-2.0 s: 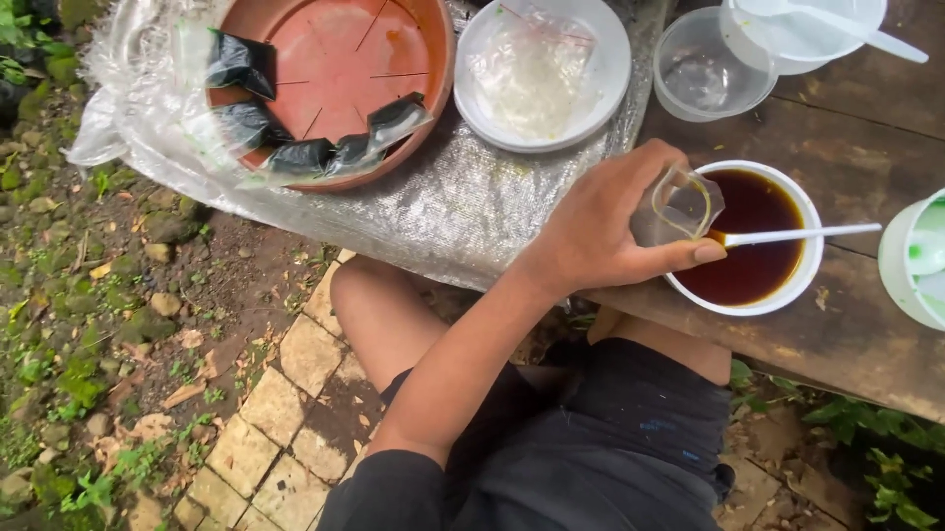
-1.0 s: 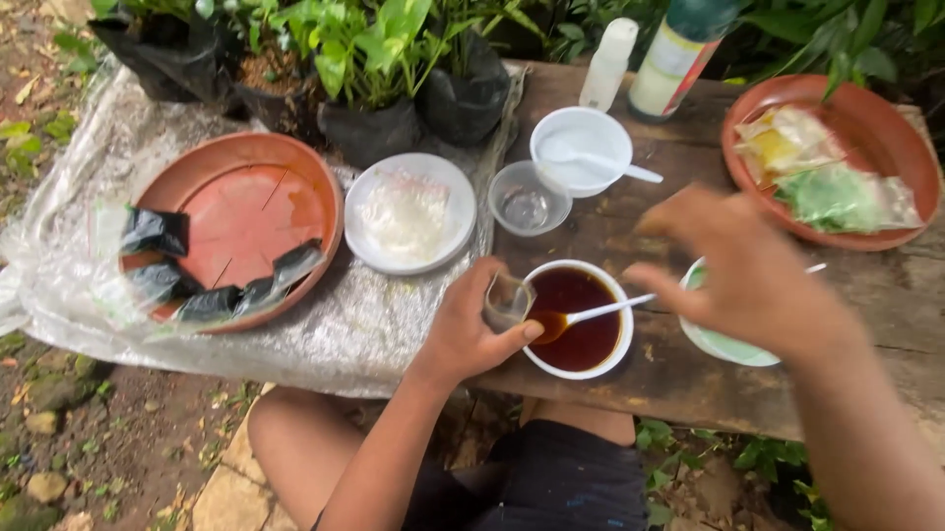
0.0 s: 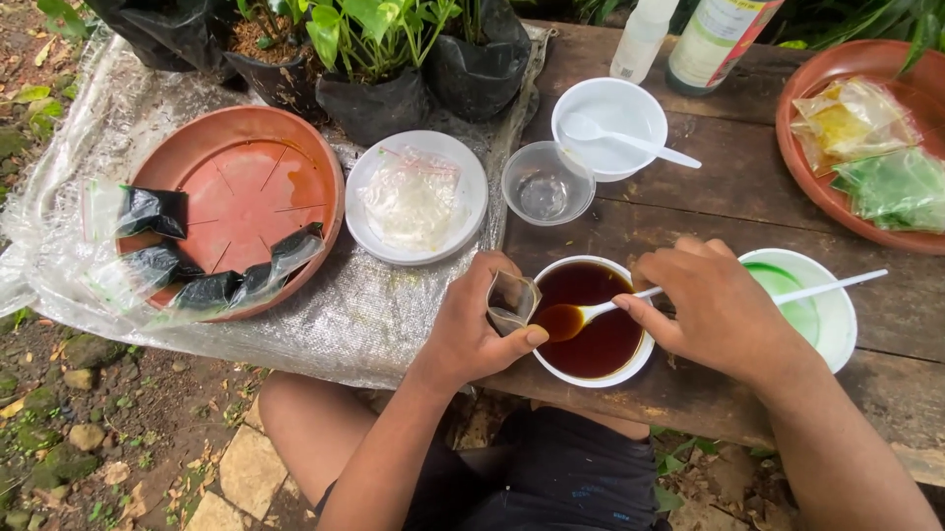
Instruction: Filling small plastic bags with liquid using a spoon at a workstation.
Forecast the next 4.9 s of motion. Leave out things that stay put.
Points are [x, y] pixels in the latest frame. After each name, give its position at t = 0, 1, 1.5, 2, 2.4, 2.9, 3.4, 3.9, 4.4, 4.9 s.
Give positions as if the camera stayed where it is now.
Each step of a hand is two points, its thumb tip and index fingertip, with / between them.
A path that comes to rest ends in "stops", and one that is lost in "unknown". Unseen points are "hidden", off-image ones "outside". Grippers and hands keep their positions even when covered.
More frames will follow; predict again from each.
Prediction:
white plastic spoon with amber stain: [602, 308] [609, 300] [609, 299] [621, 285] [615, 272] [579, 275] [611, 253] [643, 305] [635, 304] [632, 300]
right hand: [619, 307]/[637, 293] [627, 296]/[654, 287] [630, 294]/[658, 285] [646, 278]/[677, 276] [653, 252]/[688, 253] [613, 264]/[655, 243] [642, 249]/[680, 243] [651, 280]/[700, 287] [643, 293]/[678, 291] [640, 291]/[673, 285]

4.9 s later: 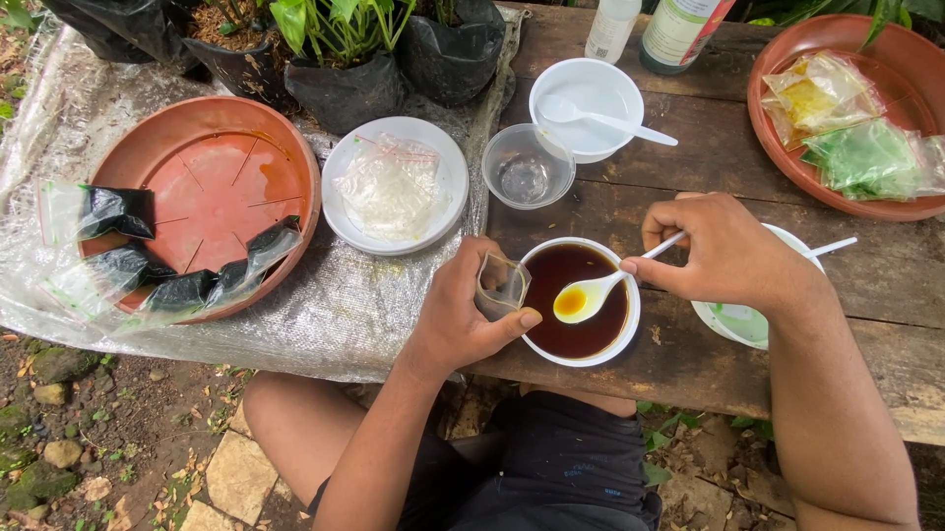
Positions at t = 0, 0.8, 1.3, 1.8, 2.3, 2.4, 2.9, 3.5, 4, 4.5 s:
white plastic spoon with amber stain: [617, 276] [614, 275] [616, 273] [619, 247] [578, 237] [565, 242] [543, 267] [620, 231] [595, 256] [591, 256]
right hand: [624, 269]/[656, 261] [621, 270]/[653, 259] [623, 268]/[655, 259] [639, 237]/[669, 233] [594, 236]/[642, 221] [580, 246]/[628, 223] [570, 257]/[575, 245] [679, 166]/[652, 173] [643, 190]/[614, 207] [651, 178]/[621, 215]

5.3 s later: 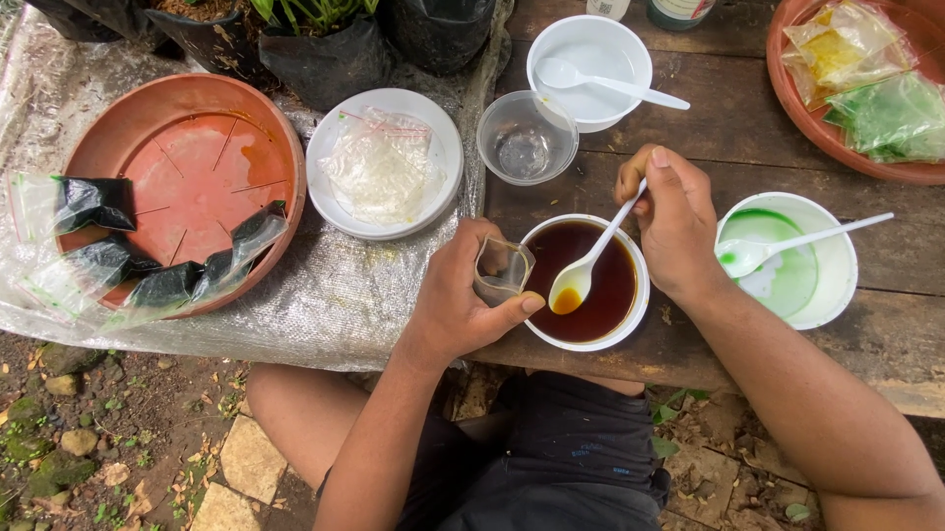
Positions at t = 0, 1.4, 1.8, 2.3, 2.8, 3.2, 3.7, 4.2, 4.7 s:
white plastic spoon with amber stain: [598, 248] [611, 264] [606, 254] [626, 228] [591, 227] [563, 277] [618, 212] [616, 223] [587, 238]
right hand: [662, 148]/[629, 196] [632, 156]/[619, 210] [652, 141]/[632, 193] [732, 124]/[688, 165] [711, 177]/[673, 197] [679, 326]/[637, 299] [748, 135]/[697, 161] [719, 123]/[678, 164] [671, 138]/[628, 177]

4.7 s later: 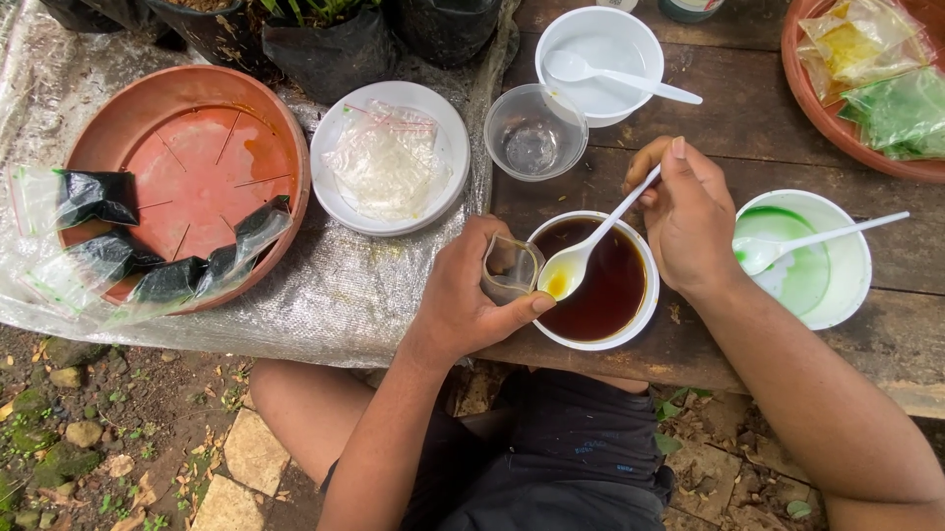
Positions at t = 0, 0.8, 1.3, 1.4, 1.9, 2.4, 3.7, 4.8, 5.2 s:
white plastic spoon with amber stain: [596, 236] [608, 254] [615, 261] [615, 261] [617, 262] [620, 262] [616, 206] [646, 208] [647, 223]
right hand: [685, 135]/[639, 175] [658, 160]/[641, 199] [653, 164]/[643, 201] [653, 164]/[643, 202] [650, 168]/[643, 205] [652, 165]/[647, 202] [759, 134]/[708, 163] [825, 144]/[758, 160] [779, 114]/[721, 159]

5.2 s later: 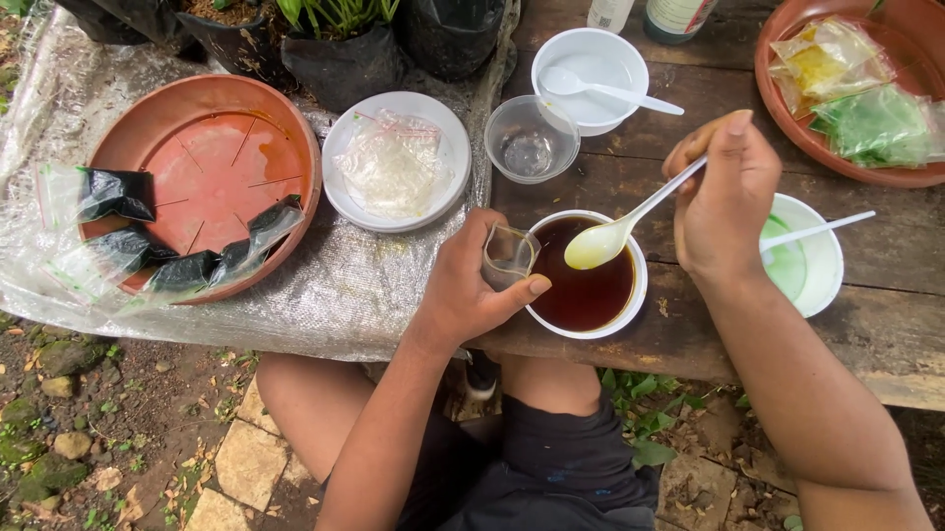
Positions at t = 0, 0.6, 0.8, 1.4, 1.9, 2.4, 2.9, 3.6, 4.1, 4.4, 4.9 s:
small clear plastic bag: [509, 257] [505, 251] [502, 252] [503, 249] [502, 267] [504, 267] [503, 272] [513, 276] stops
white plastic spoon with amber stain: [635, 215] [592, 232] [584, 227] [599, 240] [603, 240] [596, 236] [606, 235] [617, 206] [582, 230] [572, 241] [610, 214]
left hand: [547, 282]/[507, 236] [542, 273]/[499, 235] [542, 274]/[499, 237] [545, 273]/[505, 231] [542, 291]/[506, 246] [547, 282]/[499, 246] [544, 291]/[501, 254] [554, 299]/[508, 256] stops
right hand: [748, 113]/[700, 156] [640, 134]/[618, 183] [628, 147]/[612, 188] [640, 214]/[629, 220] [641, 236]/[630, 228] [630, 221]/[638, 231] [647, 221]/[649, 227] [662, 196]/[656, 199] [638, 225]/[632, 214] [632, 236]/[629, 220] [659, 208]/[655, 199]

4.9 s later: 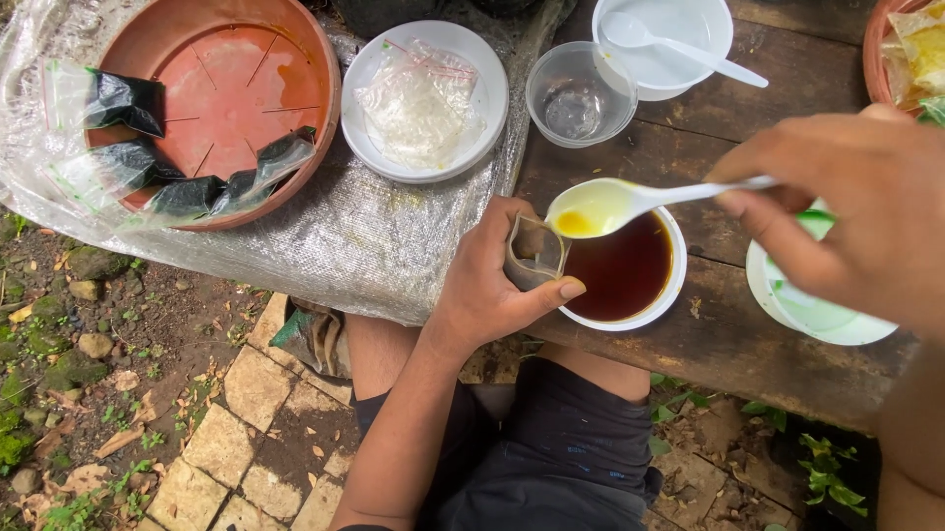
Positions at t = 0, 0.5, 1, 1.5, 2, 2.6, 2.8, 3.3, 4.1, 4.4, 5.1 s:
white plastic spoon with amber stain: [657, 196] [668, 206] [650, 237] [647, 260] [653, 269] [674, 218] [682, 195] [649, 192] [618, 213] [618, 219] [620, 222]
right hand: [719, 197]/[715, 186] [702, 199]/[733, 197] [674, 227]/[699, 227] [667, 247]/[692, 252] [673, 251]/[701, 259] [702, 211]/[744, 222] [715, 186]/[743, 202] [691, 197]/[713, 185] [665, 222]/[685, 202] [665, 225]/[688, 197] [666, 226]/[691, 204]

